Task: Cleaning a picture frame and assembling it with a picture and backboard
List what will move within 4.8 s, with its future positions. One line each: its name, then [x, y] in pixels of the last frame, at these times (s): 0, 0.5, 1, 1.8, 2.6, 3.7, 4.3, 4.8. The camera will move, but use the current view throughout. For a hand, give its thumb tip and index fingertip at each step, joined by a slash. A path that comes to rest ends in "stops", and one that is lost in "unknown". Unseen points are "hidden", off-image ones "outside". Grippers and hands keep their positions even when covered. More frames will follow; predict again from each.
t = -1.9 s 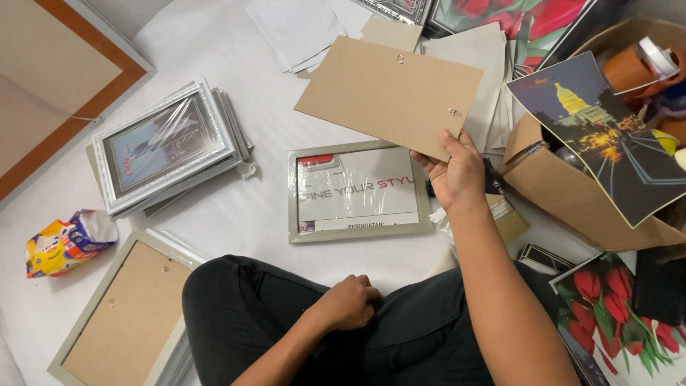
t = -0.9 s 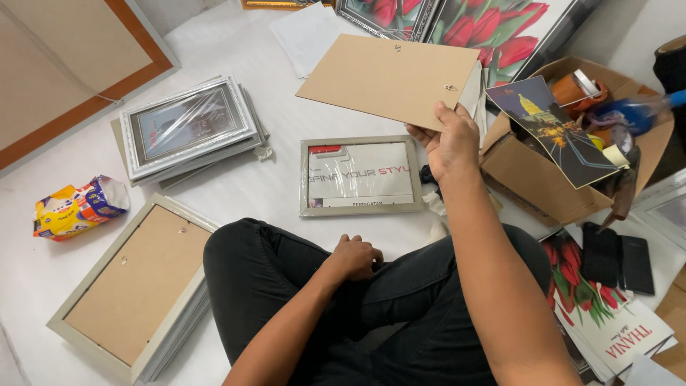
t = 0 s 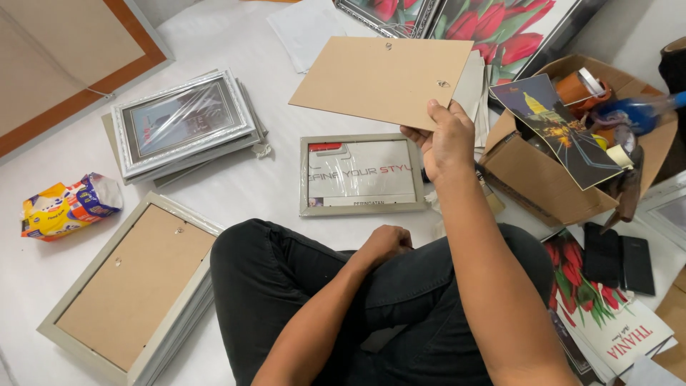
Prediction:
brown backboard with metal hangers: [384, 80] [387, 83] [393, 64] [397, 68] [341, 138] [344, 169] [344, 164] [345, 162]
silver picture frame with Capitol picture: [361, 174] [361, 174] [361, 174] [361, 167] [342, 155] stops
left hand: [410, 252]/[408, 248] [389, 227]/[382, 221] [348, 143]/[336, 139] [335, 113]/[332, 118] [282, 143]/[277, 144] [298, 168]/[291, 163] [311, 199]/[323, 167] [314, 199]/[324, 166]
right hand: [436, 102]/[436, 96] [448, 108]/[445, 103] [442, 95]/[439, 91] [441, 92]/[437, 90] [395, 143]/[390, 139] [390, 185]/[401, 175] [387, 179]/[401, 171] [383, 193]/[400, 163]

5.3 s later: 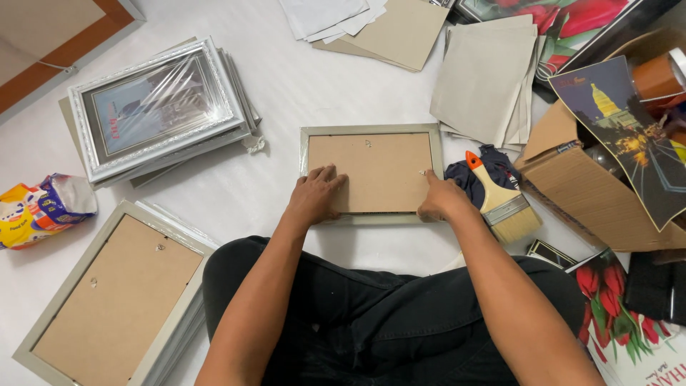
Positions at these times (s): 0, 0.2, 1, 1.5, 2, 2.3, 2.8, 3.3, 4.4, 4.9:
brown backboard with metal hangers: [370, 173] [369, 174] [371, 174] [372, 175] [372, 175] [373, 175] [376, 174] [375, 173] [371, 172] [363, 156]
silver picture frame with Capitol picture: [371, 174] [371, 174] [370, 175] [372, 176] [371, 176] [372, 177] [375, 174] [374, 173] [369, 171] [355, 157]
left hand: [334, 215]/[345, 178] [338, 218]/[344, 180] [312, 193]/[305, 181] [315, 199]/[303, 177] [323, 204]/[307, 175] [328, 201]/[310, 177] [328, 197]/[317, 181] [329, 200]/[322, 188] [311, 164]/[300, 172] [292, 160]/[289, 159]
right hand: [419, 215]/[430, 174] [421, 215]/[431, 175] [421, 204]/[429, 176] [454, 189]/[450, 170] [442, 195]/[437, 174] [439, 190]/[439, 172] [437, 194]/[439, 173] [434, 199]/[433, 174] [424, 182]/[446, 176] [431, 158]/[439, 159]

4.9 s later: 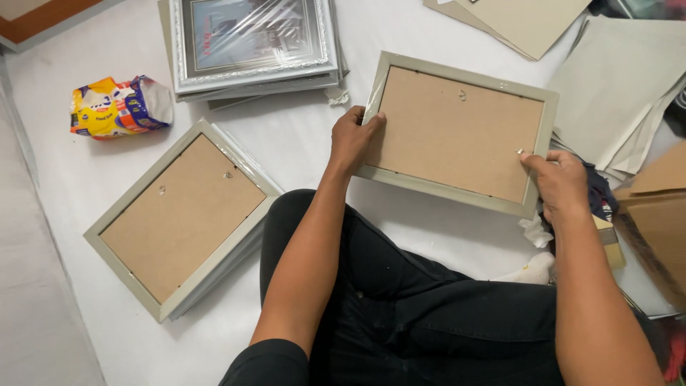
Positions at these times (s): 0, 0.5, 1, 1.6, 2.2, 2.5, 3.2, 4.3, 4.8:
brown backboard with metal hangers: [456, 134] [478, 141] hidden hidden hidden hidden hidden hidden hidden
silver picture frame with Capitol picture: [456, 134] [479, 143] [500, 142] [466, 133] [494, 86] [529, 99] [466, 141] [446, 108] [452, 92]
dark navy cloth: [598, 193] [598, 193] [598, 193] [598, 193] [598, 193] [598, 193] [598, 193] outside [470, 153]
left hand: [381, 119]/[374, 116] [382, 129]/[392, 119] [400, 122]/[393, 133] [383, 91]/[386, 109] [376, 97]/[385, 117] [373, 92]/[417, 103] [431, 121]/[415, 109] [410, 102]/[419, 103] [415, 89]/[409, 102]
right hand: [529, 157]/[535, 161] [593, 160]/[584, 143] [678, 132]/[585, 157] [629, 141]/[606, 143] [515, 155]/[511, 130] [582, 138]/[575, 126] [561, 142]/[546, 152] outside [458, 180]/[467, 146]

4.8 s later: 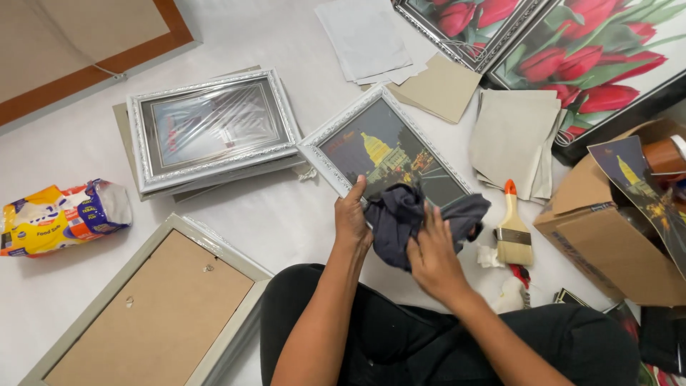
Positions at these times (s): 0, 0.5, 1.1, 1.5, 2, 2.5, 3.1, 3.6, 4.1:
silver picture frame with Capitol picture: [388, 172] [401, 187] [430, 200] [397, 188] [387, 175] [404, 195] [387, 181] [410, 192] [368, 172]
dark navy cloth: [418, 220] [429, 197] [394, 156] [389, 163] [449, 198] [378, 151] [400, 219] [368, 127] [407, 268]
left hand: [362, 174]/[353, 180] [361, 170]/[379, 181] [393, 202]/[393, 199] [363, 190]/[362, 187] [359, 177]/[368, 177] [370, 187]/[374, 184] [335, 170]/[365, 176] [362, 173]/[370, 173] [325, 165]/[340, 167]
right hand: [410, 240]/[409, 211] [425, 213]/[420, 164] [377, 164]/[366, 125] [420, 183]/[410, 154] [506, 164]/[493, 129] [362, 174]/[373, 122] [423, 248]/[418, 213] [407, 135]/[399, 106] [447, 277]/[429, 265]

